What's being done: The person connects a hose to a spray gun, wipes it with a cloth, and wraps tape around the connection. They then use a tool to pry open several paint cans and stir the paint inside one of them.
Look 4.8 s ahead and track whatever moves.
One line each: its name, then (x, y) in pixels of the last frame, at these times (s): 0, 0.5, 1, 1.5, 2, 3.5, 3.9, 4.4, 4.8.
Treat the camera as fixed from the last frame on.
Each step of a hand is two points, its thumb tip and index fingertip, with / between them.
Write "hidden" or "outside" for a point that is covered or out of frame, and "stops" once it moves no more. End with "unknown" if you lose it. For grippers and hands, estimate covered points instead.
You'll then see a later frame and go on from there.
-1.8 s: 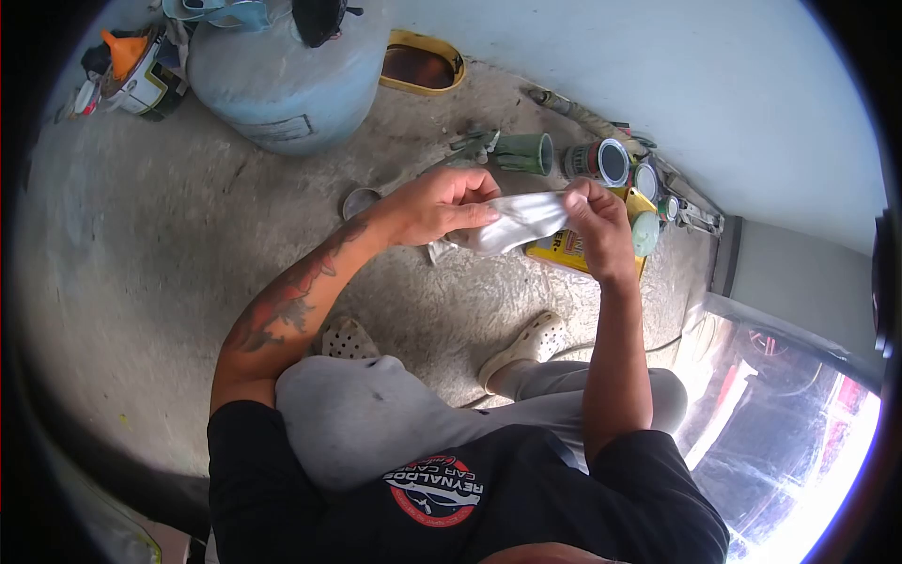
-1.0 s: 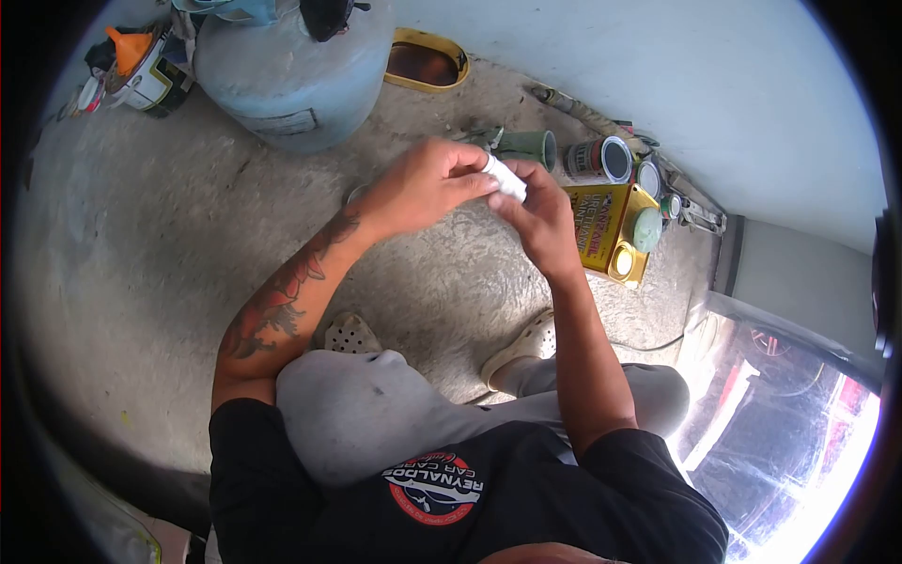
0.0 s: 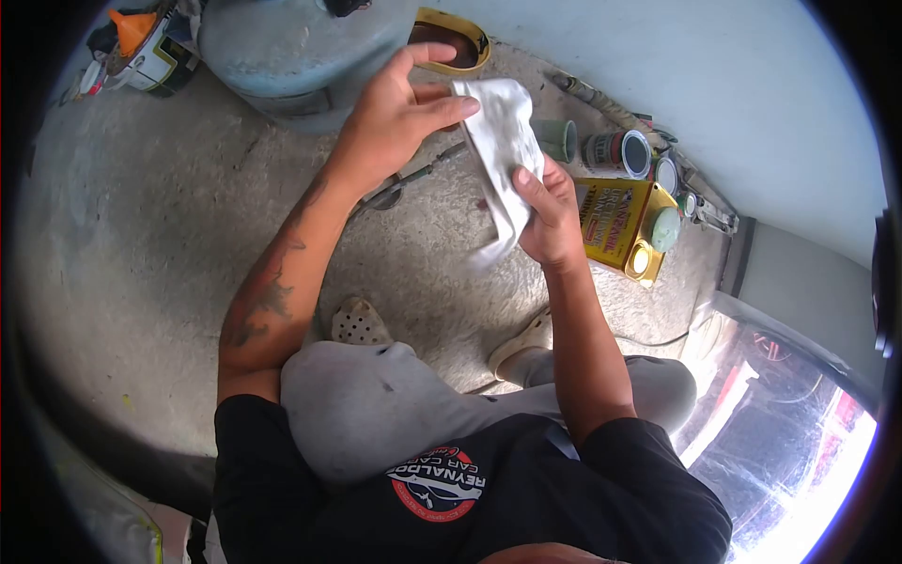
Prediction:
white cloth strip: (503, 158) (461, 212) (445, 191) (451, 182) (444, 154) (453, 170) (456, 170) stops
left hand: (469, 96)/(455, 61) (435, 155)/(429, 158) (440, 150)/(443, 162) (424, 156)/(435, 150) (427, 181)/(436, 164) (427, 144)/(434, 145) stops
right hand: (518, 163)/(497, 147) (461, 190)/(454, 188) (452, 169)/(440, 171) (471, 213)/(477, 219) (430, 118)/(442, 119) (454, 176)/(452, 184) (483, 196)/(480, 217) (498, 206)/(497, 213) (500, 217)/(500, 223)

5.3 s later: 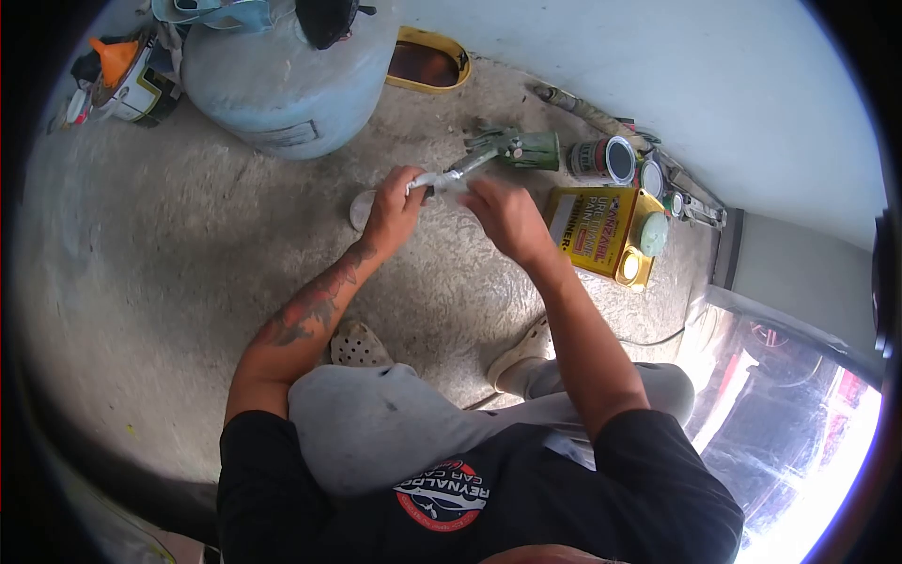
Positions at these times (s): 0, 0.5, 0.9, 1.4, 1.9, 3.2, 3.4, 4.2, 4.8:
left hand: (419, 177)/(422, 169) (422, 183)/(424, 174) (418, 169)/(417, 169) (412, 157)/(425, 162) (434, 165)/(439, 167) (433, 178)/(439, 174) (431, 175)/(435, 166) (434, 184)/(427, 160) (433, 185)/(428, 166)
right hand: (463, 193)/(476, 194) (456, 128)/(453, 134) (422, 204)/(419, 193) (434, 208)/(433, 221) (467, 207)/(464, 198) (447, 185)/(456, 174) (453, 202)/(456, 192) (450, 169)/(459, 161) (441, 181)/(446, 180)

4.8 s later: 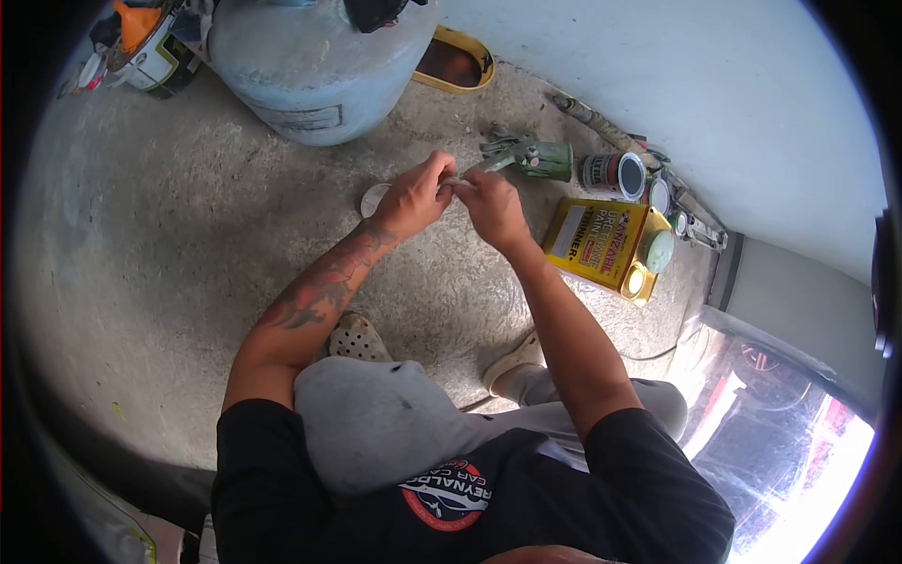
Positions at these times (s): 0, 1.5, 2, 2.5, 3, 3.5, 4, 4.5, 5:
white cloth strip: (455, 180) (448, 191) (433, 186) (434, 191) (434, 195) (439, 197) (457, 200) (450, 201) (462, 196)
left hand: (450, 184)/(448, 165) (426, 195)/(418, 191) (424, 197)/(414, 194) (410, 198)/(399, 201) (415, 168)/(407, 185) (432, 178)/(431, 193) (442, 189)/(440, 207) (434, 209)/(424, 195) (447, 203)/(436, 200)
right hand: (459, 181)/(463, 181) (465, 194)/(469, 194) (444, 182)/(446, 205) (467, 177)/(469, 198) (462, 186)/(463, 206) (469, 189)/(468, 209) (439, 207)/(438, 178) (442, 211)/(435, 216) (461, 227)/(462, 212)

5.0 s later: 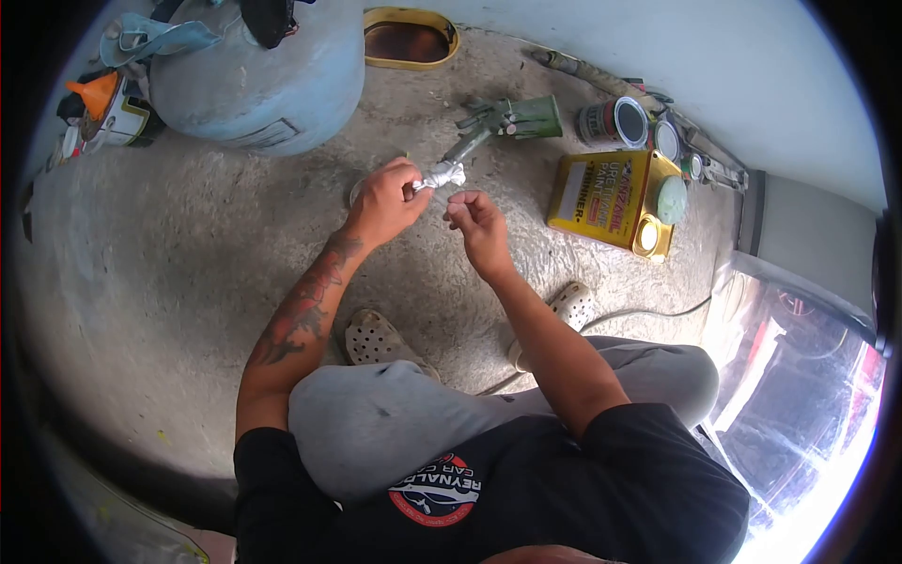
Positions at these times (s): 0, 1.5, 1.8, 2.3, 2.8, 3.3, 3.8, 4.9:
left hand: (427, 185)/(415, 184) (429, 179)/(425, 170) (430, 185)/(426, 174) (432, 190)/(433, 175) (428, 189)/(424, 174) (428, 187)/(428, 175) (422, 198)/(418, 190) (397, 192)/(389, 194)
right hand: (450, 206)/(450, 191) (453, 190)/(455, 182) (447, 203)/(443, 192) (448, 182)/(449, 179) (441, 185)/(443, 172) (440, 191)/(439, 185) (435, 196)/(430, 195) (452, 178)/(458, 177)

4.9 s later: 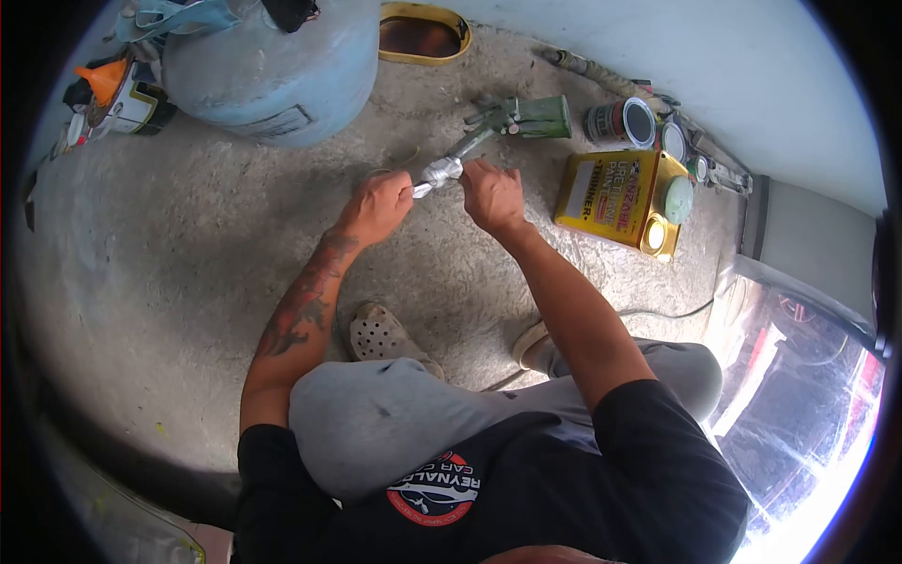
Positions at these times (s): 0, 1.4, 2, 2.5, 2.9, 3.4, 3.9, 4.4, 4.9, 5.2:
white cloth strip: (440, 173) (412, 188) stops
green spray gun with cup: (519, 118) (519, 118) (519, 118) (519, 118) (518, 118) (522, 131) (506, 135) stops
roll of masking tape: hidden (375, 184) (324, 198) hidden hidden hidden hidden hidden hidden hidden
left hand: (408, 185)/(399, 186) (373, 162)/(371, 149) (356, 156)/(343, 137) (524, 131)/(499, 107) (505, 126)/(487, 108) (504, 138)/(497, 107) (485, 146)/(479, 111) (498, 147)/(487, 105) (505, 143)/(485, 107) (504, 142)/(483, 107)
right hand: (462, 173)/(468, 172) (579, 315)/(580, 304) (566, 332)/(559, 319) (583, 336)/(567, 314) (600, 336)/(577, 308) (607, 342)/(584, 314) (604, 326)/(581, 299) (601, 317)/(581, 300) stops

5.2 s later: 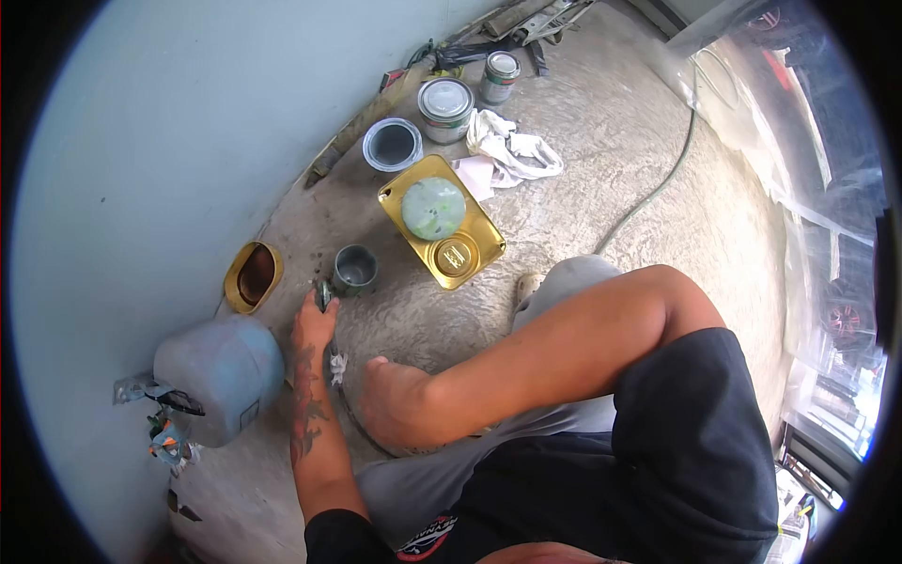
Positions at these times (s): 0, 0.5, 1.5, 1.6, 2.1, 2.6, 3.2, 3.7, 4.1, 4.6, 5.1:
yellow thinner can: (441, 223) (441, 223) (389, 210) (363, 207) (284, 218) (282, 231) (299, 215) stops
round pale green lid: (433, 207) (433, 207) (363, 174) (326, 168) (250, 221) (269, 223) (454, 239) (481, 248) stops
closed paint can with silver lid: (445, 109) (445, 109) (445, 109) (445, 109) (445, 109) (445, 109) (445, 109) (445, 109) (454, 101) (475, 98) (450, 215)
metal scraper with dark handle: hidden hidden hidden hidden hidden hidden hidden (482, 110) (507, 109) (562, 176) (520, 201)
left hand: (335, 297)/(311, 285) (320, 268)/(296, 252) (298, 303)/(280, 289) unknown
right hand: (411, 420)/(395, 410) (355, 367)/(338, 346) (364, 225)/(339, 139) (330, 221)/(297, 136) (277, 238)/(219, 217) (286, 252)/(243, 215) (442, 226)/(439, 191) (498, 117)/(500, 110) (527, 128)/(528, 116) (559, 187)/(563, 180) (534, 224)/(537, 210)

